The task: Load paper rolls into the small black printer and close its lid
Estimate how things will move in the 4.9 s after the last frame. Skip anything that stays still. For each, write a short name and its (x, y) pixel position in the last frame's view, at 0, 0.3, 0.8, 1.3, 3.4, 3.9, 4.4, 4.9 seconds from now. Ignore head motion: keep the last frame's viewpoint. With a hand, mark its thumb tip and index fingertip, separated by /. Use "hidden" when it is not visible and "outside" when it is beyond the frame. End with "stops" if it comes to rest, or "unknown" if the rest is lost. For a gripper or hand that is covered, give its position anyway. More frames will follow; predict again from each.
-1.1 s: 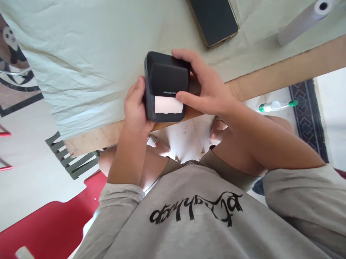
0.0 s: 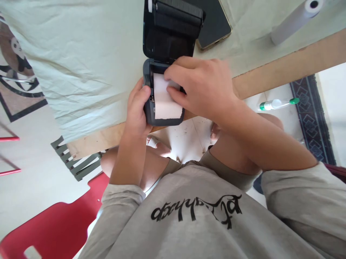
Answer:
small black printer: (164, 90) (167, 94) (164, 94) (165, 98) (159, 88) (158, 89) (159, 89) (161, 89)
thin paper roll with wide black core: (167, 90) (170, 97) (230, 56) (216, 75) (215, 68) stops
thick paper roll with narrow core: (296, 22) (296, 22) (296, 22) (296, 22) (268, 32) (170, 80) (170, 93) (169, 96)
left hand: (143, 84)/(157, 78) (145, 87)/(163, 81) (153, 90)/(156, 82) (151, 93)/(158, 89) (146, 84)/(145, 75) (148, 86)/(149, 77) (139, 95)/(145, 73) (164, 110)/(144, 70)
right hand: (174, 86)/(173, 82) (179, 98)/(168, 80) (223, 65)/(223, 44) (207, 90)/(208, 71) (243, 47)/(224, 8) (170, 85)/(151, 77) (171, 93)/(170, 97) (184, 71)/(188, 11)

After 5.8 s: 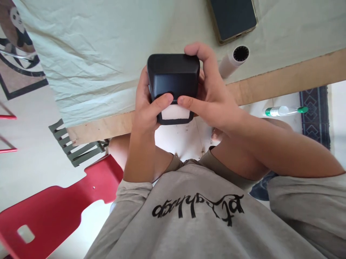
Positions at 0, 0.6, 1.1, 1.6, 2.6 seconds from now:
left hand: (171, 98)/(159, 63) (169, 102)/(163, 68) (170, 96)/(165, 69) (171, 101)/(167, 72) (171, 92)/(168, 74)
right hand: (180, 98)/(185, 52) (224, 219)/(217, 224) (212, 226)/(196, 226) (229, 221)/(211, 225) (207, 216)/(198, 223)

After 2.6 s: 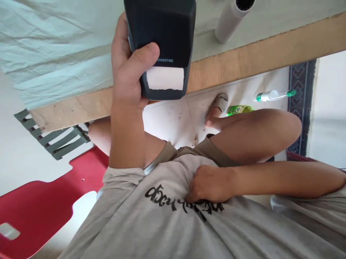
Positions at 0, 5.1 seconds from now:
small black printer: (162, 45) (153, 29)
thick paper roll with narrow core: (165, 78) outside
left hand: (155, 48)/(149, 18) (124, 28)/(136, 5)
right hand: (199, 195)/(190, 203) outside

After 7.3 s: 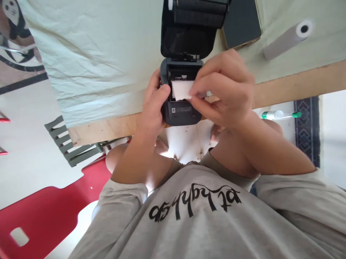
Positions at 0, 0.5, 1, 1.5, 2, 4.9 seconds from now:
small black printer: (181, 88) (185, 87) (188, 89) (188, 87) (186, 88) (184, 86)
thin paper roll with wide black core: (184, 90) (187, 95) (190, 109) (188, 109) (185, 109) (219, 61)
left hand: (166, 83)/(174, 72) (186, 108)/(172, 58) (186, 107)/(172, 56) (165, 74)/(180, 66) (160, 70)/(178, 67) (173, 84)/(176, 63)
right hand: (191, 95)/(191, 96) (237, 62)/outside (199, 92)/(198, 61) (196, 95)/(197, 62) (192, 100)/(191, 61) (275, 54)/(293, 23)

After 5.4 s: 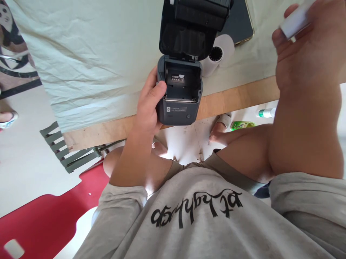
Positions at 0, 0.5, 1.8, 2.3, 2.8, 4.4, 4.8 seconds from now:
thick paper roll with narrow core: (297, 19) (193, 72) (184, 110) (182, 116) (182, 111) (271, 37) (276, 36)
left hand: (167, 85)/(169, 64) (164, 78)/(172, 66) (181, 108)/(169, 66) (178, 102)/(171, 66) (159, 79)/(168, 54) (157, 77)/(166, 63) (154, 72)/(164, 61)
right hand: (311, 12)/outside (193, 87)/(193, 71) (219, 73)/(208, 50) (187, 104)/(186, 75) (190, 98)/(186, 70) (256, 56)/(259, 26) unknown

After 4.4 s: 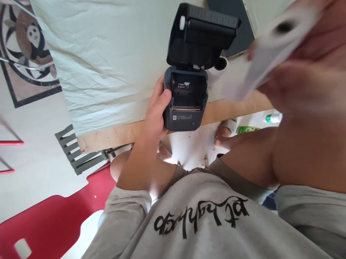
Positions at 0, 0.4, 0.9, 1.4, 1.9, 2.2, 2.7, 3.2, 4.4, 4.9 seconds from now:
small black printer: (185, 95) (183, 92) (180, 88) (177, 91) (178, 91) (178, 91) (180, 91) (181, 91) (182, 92) (184, 96)
thin paper roll with wide black core: (217, 68) (217, 68) (217, 68) (211, 72) (229, 65) (229, 63) (231, 59) (259, 50) (187, 100) (190, 116)
thick paper roll with narrow core: (273, 52) (278, 49) (283, 46) stops
left hand: (166, 86)/(174, 73) (164, 82)/(172, 72) (155, 80)/(172, 76) (155, 82)/(169, 77) (155, 81)/(168, 75) (156, 80)/(170, 76) (162, 83)/(169, 72) (164, 84)/(171, 73) (185, 106)/(172, 77) (184, 100)/(174, 75)

